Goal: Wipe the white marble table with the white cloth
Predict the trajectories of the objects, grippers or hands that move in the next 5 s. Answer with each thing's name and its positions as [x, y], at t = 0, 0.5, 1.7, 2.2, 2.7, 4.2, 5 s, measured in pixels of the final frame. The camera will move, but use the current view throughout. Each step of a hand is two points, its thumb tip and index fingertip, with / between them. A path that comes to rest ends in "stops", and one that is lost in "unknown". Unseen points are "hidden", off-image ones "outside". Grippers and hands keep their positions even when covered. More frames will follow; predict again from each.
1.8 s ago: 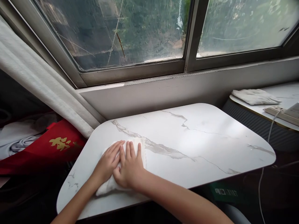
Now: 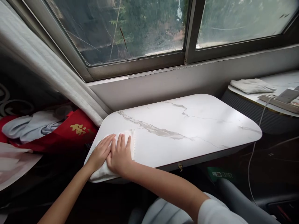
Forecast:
white folded cloth: [112, 156] [111, 158] [134, 117] [142, 142] [168, 143] [171, 120] [195, 125]
left hand: [111, 144]/[117, 136] [108, 148]/[113, 139] [132, 112]/[134, 109] [138, 134]/[139, 127] [166, 136]/[165, 126] [168, 113]/[168, 108] [192, 118]/[188, 111]
right hand: [107, 153]/[114, 138] [104, 158]/[110, 141] [134, 114]/[133, 109] [141, 140]/[139, 129] [168, 142]/[163, 130] [172, 117]/[168, 110] [194, 121]/[188, 112]

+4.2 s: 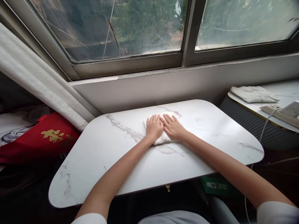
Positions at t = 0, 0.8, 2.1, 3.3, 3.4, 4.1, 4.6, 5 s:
white folded cloth: [162, 129] [188, 138] [212, 120] [174, 119] [170, 114] [170, 116] [199, 155] [193, 134]
left hand: [160, 121]/[160, 116] [185, 129]/[182, 121] [212, 113]/[204, 107] [173, 112]/[173, 107] [169, 108]/[169, 104] [168, 110]/[166, 106] [200, 148]/[195, 134] [192, 126]/[188, 118]
right hand: [163, 127]/[160, 118] [187, 133]/[181, 122] [213, 115]/[208, 108] [176, 113]/[174, 108] [173, 110]/[170, 105] [172, 111]/[168, 107] [201, 150]/[195, 134] [194, 126]/[188, 118]

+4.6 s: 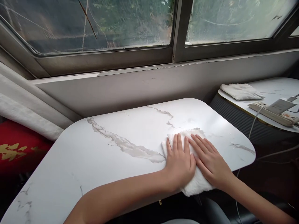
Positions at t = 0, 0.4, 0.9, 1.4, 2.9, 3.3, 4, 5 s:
white folded cloth: [192, 162] [186, 136] [178, 111] [219, 145] [212, 136] [201, 152] [167, 112] [153, 145]
left hand: [193, 153]/[187, 137] [184, 128]/[180, 119] [177, 105]/[174, 100] [221, 137]/[211, 124] [215, 130]/[208, 119] [204, 146]/[198, 131] [166, 107]/[164, 102] [149, 134]/[148, 125]
right hand: [194, 156]/[187, 138] [186, 128]/[180, 119] [180, 105]/[176, 100] [220, 139]/[213, 125] [215, 131]/[208, 119] [204, 145]/[198, 129] [169, 107]/[166, 102] [152, 135]/[148, 126]

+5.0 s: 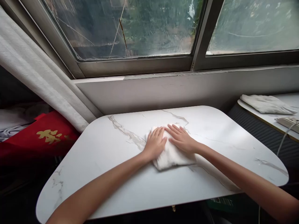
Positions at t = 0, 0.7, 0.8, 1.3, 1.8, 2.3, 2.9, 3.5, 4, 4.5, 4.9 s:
white folded cloth: [169, 148] [157, 125] [157, 132] [139, 192] [133, 129] [129, 128] [73, 187] [102, 130] [104, 136] [95, 192] [119, 140]
left hand: [166, 137]/[164, 128] [155, 118]/[155, 113] [155, 123]/[156, 118] [137, 170]/[142, 154] [132, 119]/[135, 116] [127, 118]/[131, 115] [74, 169]/[85, 155] [104, 121]/[109, 117] [103, 126]/[107, 122] [93, 177]/[100, 158] [116, 129]/[121, 124]
right hand: [169, 138]/[165, 129] [160, 119]/[158, 113] [159, 125]/[158, 118] [138, 191]/[136, 162] [132, 125]/[135, 116] [128, 124]/[130, 116] [68, 185]/[79, 160] [102, 128]/[106, 118] [103, 132]/[106, 122] [92, 195]/[94, 166] [118, 136]/[117, 126]

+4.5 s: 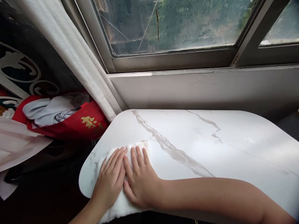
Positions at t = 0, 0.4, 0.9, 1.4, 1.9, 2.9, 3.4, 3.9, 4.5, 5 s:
white folded cloth: [123, 180] [142, 135] [165, 119] [175, 155] [193, 181] [199, 130] [262, 208] [228, 138] [238, 136] outside
left hand: [121, 166]/[127, 149] [141, 124]/[145, 120] [164, 111]/[166, 109] [174, 143]/[174, 132] [192, 170]/[189, 149] [201, 124]/[198, 116] [273, 203]/[254, 170] [232, 132]/[227, 123] [241, 128]/[234, 119] outside
right hand: [122, 183]/[123, 156] [142, 131]/[142, 121] [167, 116]/[165, 110] [177, 151]/[173, 137] [199, 175]/[190, 153] [205, 125]/[200, 117] [264, 198]/[263, 173] [232, 131]/[226, 122] [243, 129]/[235, 120] outside

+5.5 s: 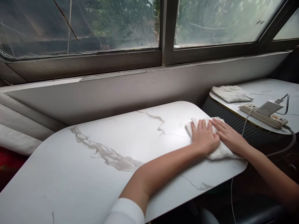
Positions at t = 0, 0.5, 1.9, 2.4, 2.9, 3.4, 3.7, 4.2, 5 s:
white folded cloth: [214, 139] [184, 111] [178, 133] [160, 114] [165, 152] [149, 170] [138, 131] [131, 126] [106, 206]
left hand: [216, 132]/[210, 122] [183, 105]/[181, 101] [178, 126]/[178, 119] [159, 108]/[160, 105] [164, 143]/[165, 132] [149, 159]/[150, 144] [136, 125]/[135, 118] [130, 121]/[130, 115] [109, 189]/[113, 165]
right hand: [216, 131]/[208, 120] [185, 104]/[181, 101] [181, 128]/[179, 119] [163, 110]/[160, 105] [168, 149]/[164, 134] [152, 164]/[147, 146] [138, 127]/[136, 119] [133, 123]/[131, 116] [109, 207]/[100, 179]

